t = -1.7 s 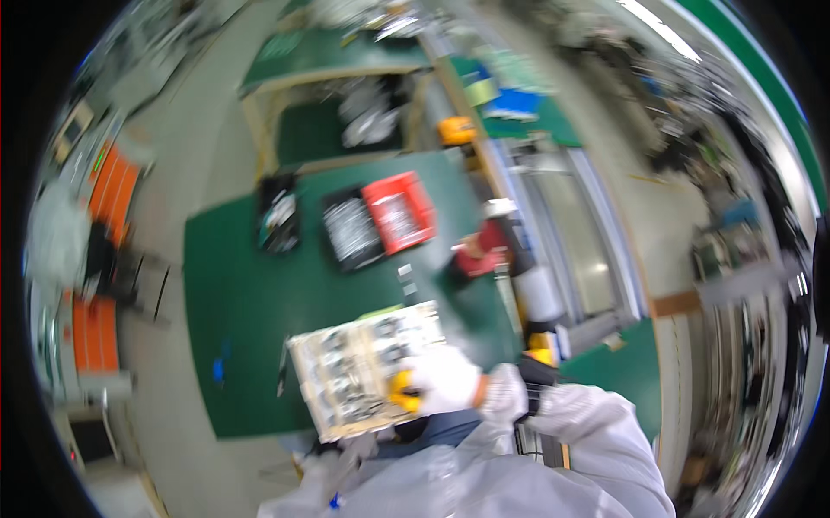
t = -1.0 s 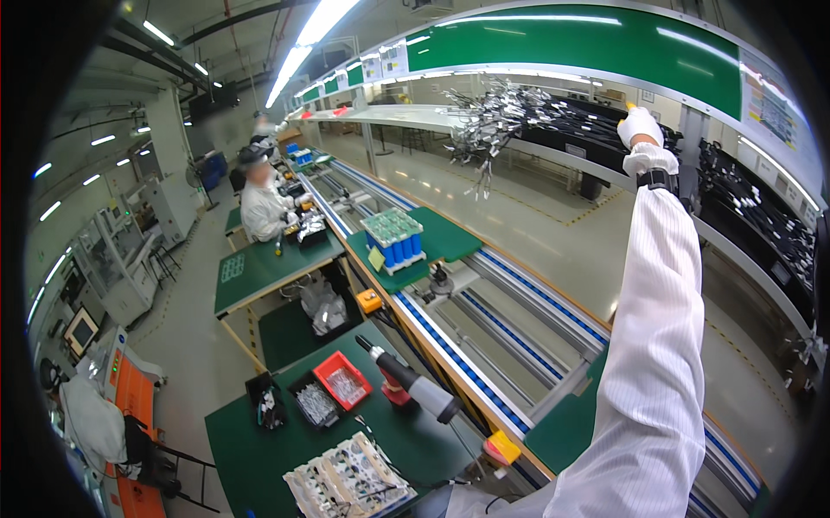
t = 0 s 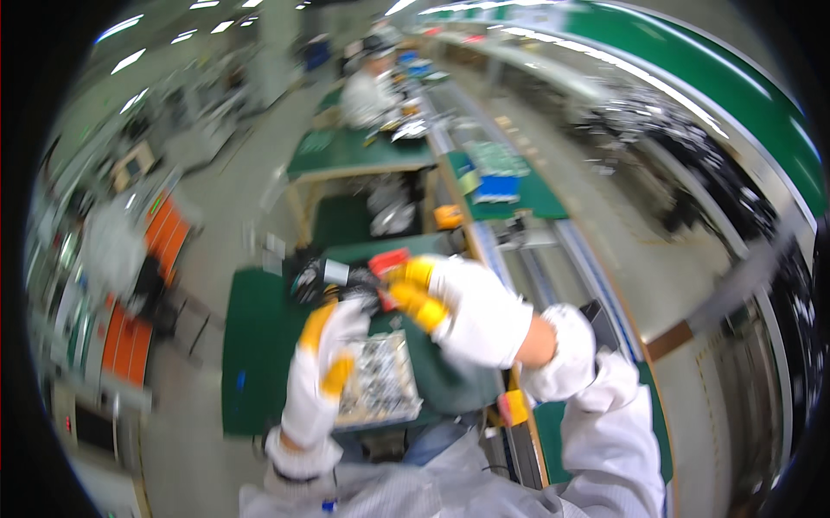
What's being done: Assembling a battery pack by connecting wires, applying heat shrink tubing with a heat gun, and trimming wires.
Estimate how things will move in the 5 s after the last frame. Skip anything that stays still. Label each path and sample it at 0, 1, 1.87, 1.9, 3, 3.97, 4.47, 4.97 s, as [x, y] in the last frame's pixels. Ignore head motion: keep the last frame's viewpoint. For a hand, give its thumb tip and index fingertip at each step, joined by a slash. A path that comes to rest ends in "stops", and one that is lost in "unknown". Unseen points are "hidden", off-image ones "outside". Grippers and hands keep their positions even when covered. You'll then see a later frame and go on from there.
black wire harness with white labels: [340, 280] [338, 304] [411, 321] [414, 322] [397, 336] [395, 336] [398, 332] [404, 346]
left hand: [315, 339]/[339, 311] [342, 323]/[347, 309] [347, 358]/[356, 347] [350, 360]/[357, 349] [348, 350]/[358, 350] [363, 360]/[361, 345] [361, 353]/[363, 350] [356, 361]/[373, 368]
right hand: [408, 294]/[397, 283] [363, 299]/[364, 302] [418, 315]/[419, 304] [420, 315]/[422, 306] [421, 338]/[417, 334] [419, 341]/[414, 337] [414, 344]/[412, 334] [426, 345]/[429, 335]

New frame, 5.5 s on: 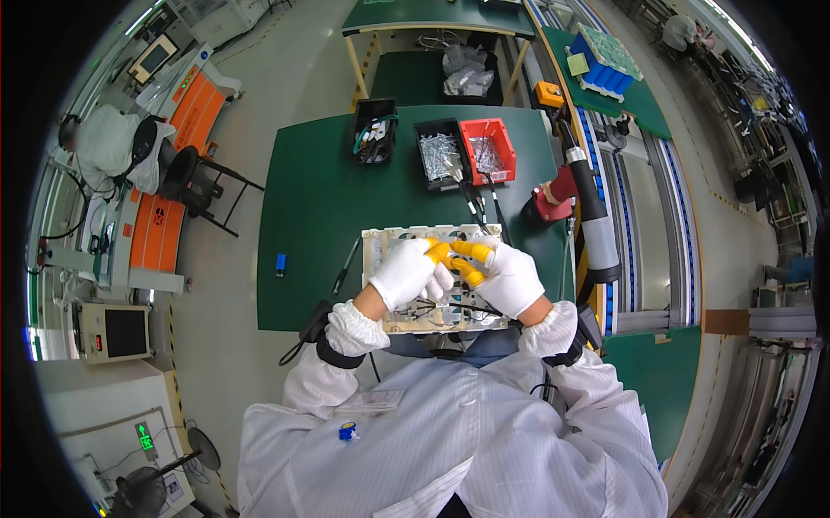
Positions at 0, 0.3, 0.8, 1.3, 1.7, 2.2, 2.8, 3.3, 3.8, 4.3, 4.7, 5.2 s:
black wire harness with white labels: [485, 227] [493, 228] [498, 222] [498, 223] [491, 224] [492, 223] [498, 223] [542, 185] [522, 207] [502, 230] stops
small silver rivet: hidden hidden hidden hidden hidden hidden hidden hidden [433, 118] [457, 265] stops
left hand: [431, 257]/[444, 260] [450, 249]/[457, 238] [447, 253]/[456, 238] [450, 248]/[449, 249] [446, 252]/[445, 256] [453, 251]/[433, 220] [441, 260]/[430, 237] [467, 255]/[451, 226] [453, 261]/[437, 237] [443, 255]/[433, 233] stops
right hand: [463, 266]/[459, 251] [476, 267]/[473, 255] [473, 252]/[472, 244] [477, 258]/[473, 246] [474, 262]/[471, 250] [476, 268]/[475, 260] [477, 271]/[475, 263] [459, 142]/[462, 136] [432, 116]/[437, 111] [466, 276]/[466, 268] [466, 276]/[467, 263] [462, 271]/[474, 262]

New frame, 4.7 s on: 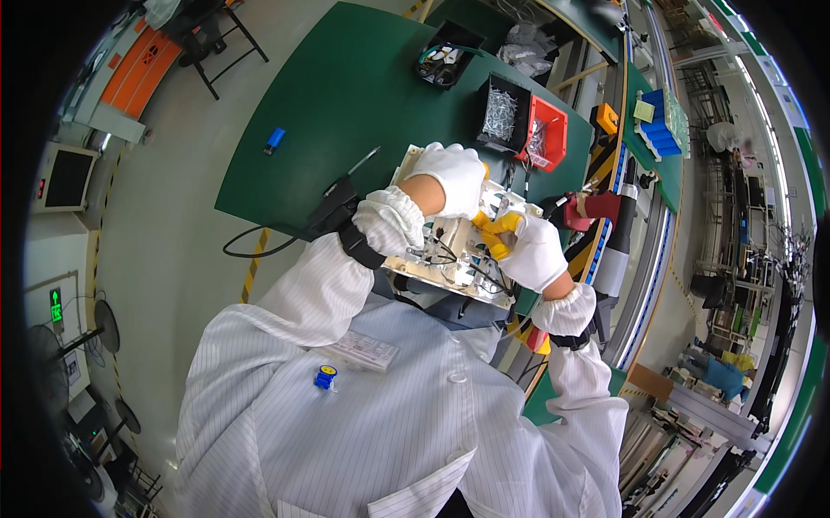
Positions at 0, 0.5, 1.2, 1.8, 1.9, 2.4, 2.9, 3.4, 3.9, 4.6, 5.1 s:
red, black and silver rivet gun: [620, 232] [620, 232] [620, 232] [620, 232] [620, 232] [620, 232] [620, 232] [633, 223] [614, 248] [598, 238] [601, 237]
right hand: [489, 242]/[494, 230] [484, 235]/[498, 231] [489, 243]/[497, 234] [492, 231]/[498, 226] [492, 231]/[497, 227] [481, 238]/[492, 229] [565, 237]/[573, 234] [595, 198]/[587, 187] [557, 266]/[549, 244] [550, 263]/[544, 244] [549, 260]/[543, 245]

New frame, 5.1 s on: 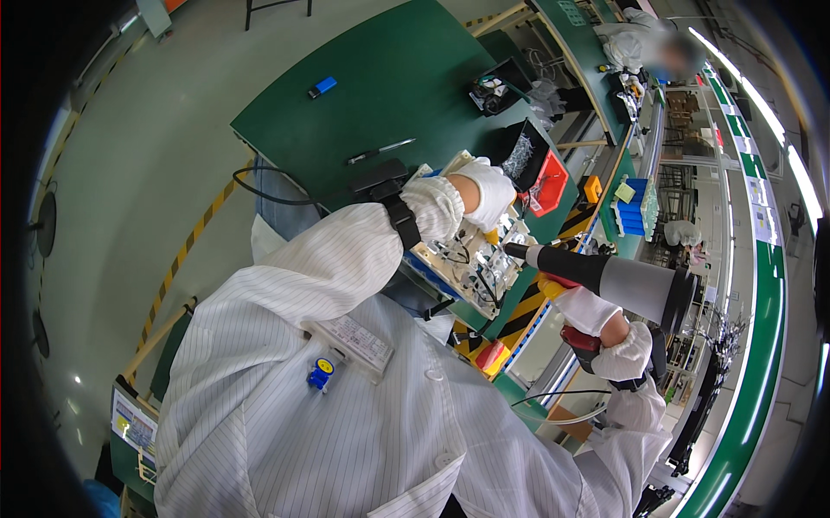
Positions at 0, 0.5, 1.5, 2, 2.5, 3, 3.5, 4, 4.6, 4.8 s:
black wire harness with white labels: hidden hidden [529, 258] [531, 254] [548, 251] [510, 249] [526, 241] [515, 227] stops
red, black and silver rivet gun: [597, 275] [579, 263] [586, 354] [573, 296] [586, 291] stops
left hand: [490, 224]/[489, 206] [489, 222]/[487, 205] [488, 229]/[506, 201] [484, 240]/[489, 234] [529, 255]/[532, 246] [522, 249]/[520, 232] [547, 238]/[535, 225] [495, 214]/[488, 202] [485, 242]/[469, 226] [486, 259]/[469, 248]
right hand: [543, 284]/[540, 271] [533, 274]/[525, 256] [563, 310]/[575, 301] [571, 261]/[574, 252] [530, 262]/[543, 263] [513, 254]/[509, 245] [514, 249]/[507, 240] [501, 237]/[514, 226] [505, 242]/[515, 232] [503, 249]/[515, 230]

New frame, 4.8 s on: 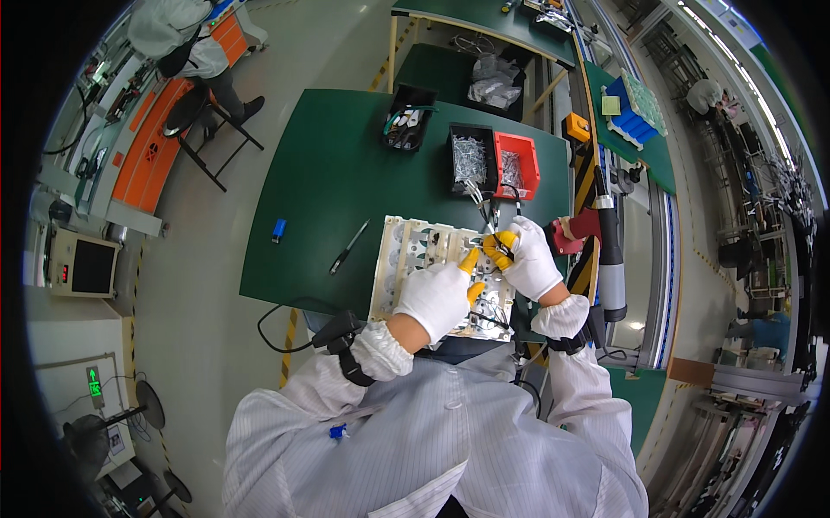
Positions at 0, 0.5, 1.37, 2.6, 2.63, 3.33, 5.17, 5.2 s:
black wire harness with white labels: [497, 238] [496, 236] [502, 234] [528, 288] [527, 285] [495, 239] stops
red, black and silver rivet gun: [607, 247] [607, 247] [607, 247] [607, 247] [607, 247] [607, 247] [585, 243] [585, 244]
right hand: [500, 261]/[497, 238] [500, 255]/[501, 244] [468, 167]/[470, 156] [512, 132]/[517, 129] [496, 127]/[503, 124] [483, 253]/[480, 243] [533, 269]/[527, 257] [532, 270]/[527, 258]

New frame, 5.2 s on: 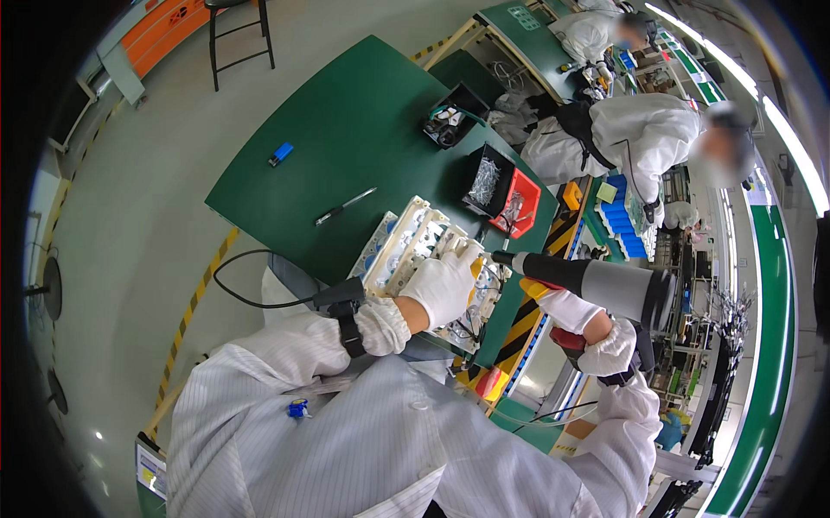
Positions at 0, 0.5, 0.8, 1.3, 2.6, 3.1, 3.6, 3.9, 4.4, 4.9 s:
black wire harness with white labels: [503, 246] [503, 245] [502, 243] [501, 243] [500, 264] [499, 276] [492, 285] [494, 285] [495, 287] [484, 281]
red, black and silver rivet gun: [581, 278] [566, 275] [575, 274] [563, 271] [578, 313] [568, 299] [570, 302] stops
left hand: [463, 287]/[459, 268] [463, 290]/[455, 277] [465, 289]/[460, 268] [464, 286]/[457, 270] [465, 285]/[464, 265] [458, 288]/[459, 265] [458, 256]/[456, 244] [461, 252]/[463, 244] [462, 257]/[466, 246] [497, 255]/[484, 242]
right hand: [527, 284]/[523, 273] [516, 286]/[510, 278] [522, 280]/[516, 267] [517, 279]/[513, 275] [542, 280]/[539, 280] [556, 254]/[551, 252] [549, 260]/[551, 250] [551, 263]/[552, 250] [547, 259]/[553, 248] [472, 294]/[468, 287]

